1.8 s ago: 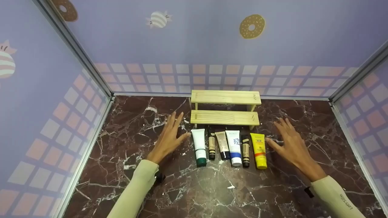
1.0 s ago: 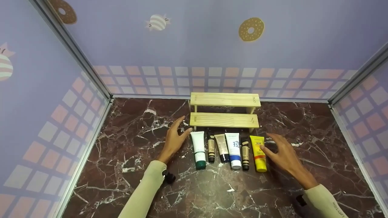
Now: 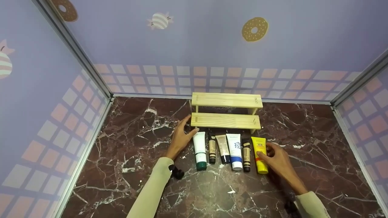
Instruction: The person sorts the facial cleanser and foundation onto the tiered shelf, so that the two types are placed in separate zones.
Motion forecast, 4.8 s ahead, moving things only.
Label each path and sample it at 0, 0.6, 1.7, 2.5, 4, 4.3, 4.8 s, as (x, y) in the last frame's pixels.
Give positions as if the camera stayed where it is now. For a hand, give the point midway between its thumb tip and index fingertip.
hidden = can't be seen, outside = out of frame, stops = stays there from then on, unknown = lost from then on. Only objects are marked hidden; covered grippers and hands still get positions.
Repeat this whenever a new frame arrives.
yellow cleanser tube: (260, 155) (260, 155) (262, 153) (266, 144) (249, 118) (246, 111) (238, 100)
right hand: (259, 146) (258, 145) (260, 145) (265, 137) (248, 113) (244, 107) (236, 97)

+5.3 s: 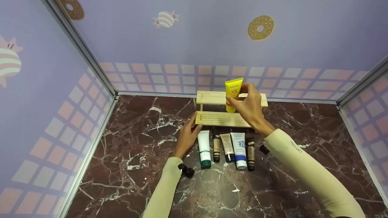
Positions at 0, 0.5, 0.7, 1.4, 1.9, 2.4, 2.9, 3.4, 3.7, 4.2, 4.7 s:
yellow cleanser tube: (232, 94) (230, 90) (229, 89) (222, 86) (217, 84) stops
right hand: (231, 90) (228, 86) (226, 85) (220, 81) (215, 80) (215, 80) (221, 81) (233, 95) (237, 108) (240, 120) (241, 129)

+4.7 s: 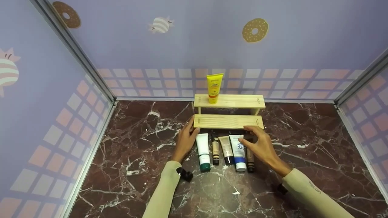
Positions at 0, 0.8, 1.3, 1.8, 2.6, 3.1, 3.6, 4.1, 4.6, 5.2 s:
white and blue cleanser tube: (238, 153) (238, 153) (238, 153) (238, 152) (238, 151) (240, 148) (243, 147) (245, 142) (248, 134) (250, 125)
right hand: (239, 131) (239, 142) (237, 145) (236, 146) (234, 147) (237, 142) (241, 139) (243, 135) (246, 128) (248, 120)

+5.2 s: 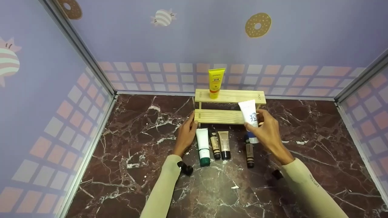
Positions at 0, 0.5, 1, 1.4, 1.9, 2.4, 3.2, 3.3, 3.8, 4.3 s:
white and blue cleanser tube: (250, 121) (251, 116) (250, 110) (250, 105) (249, 97) (247, 92) (243, 86) (242, 85) (239, 83) (237, 82)
right hand: (249, 116) (249, 111) (249, 105) (248, 101) (247, 95) (246, 89) (241, 83) (240, 82) (237, 79) (234, 79)

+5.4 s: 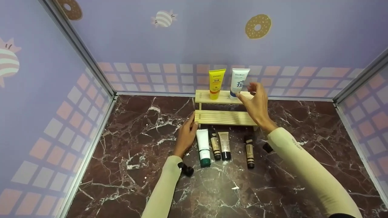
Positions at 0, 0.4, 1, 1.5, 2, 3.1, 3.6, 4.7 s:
right hand: (241, 87) (240, 98) (237, 110) (232, 120) (228, 125) (214, 138) (206, 139) (202, 145)

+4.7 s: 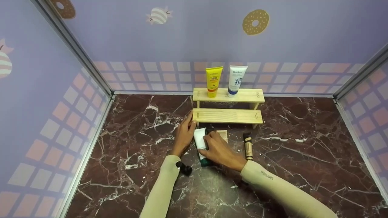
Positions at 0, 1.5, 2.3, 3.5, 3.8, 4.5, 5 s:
white tube with green cap: (202, 147) (202, 151) (217, 144) (255, 122) (260, 115) (271, 94) (268, 86)
right hand: (200, 144) (203, 152) (217, 143) (254, 122) (258, 115) (267, 96) (265, 88)

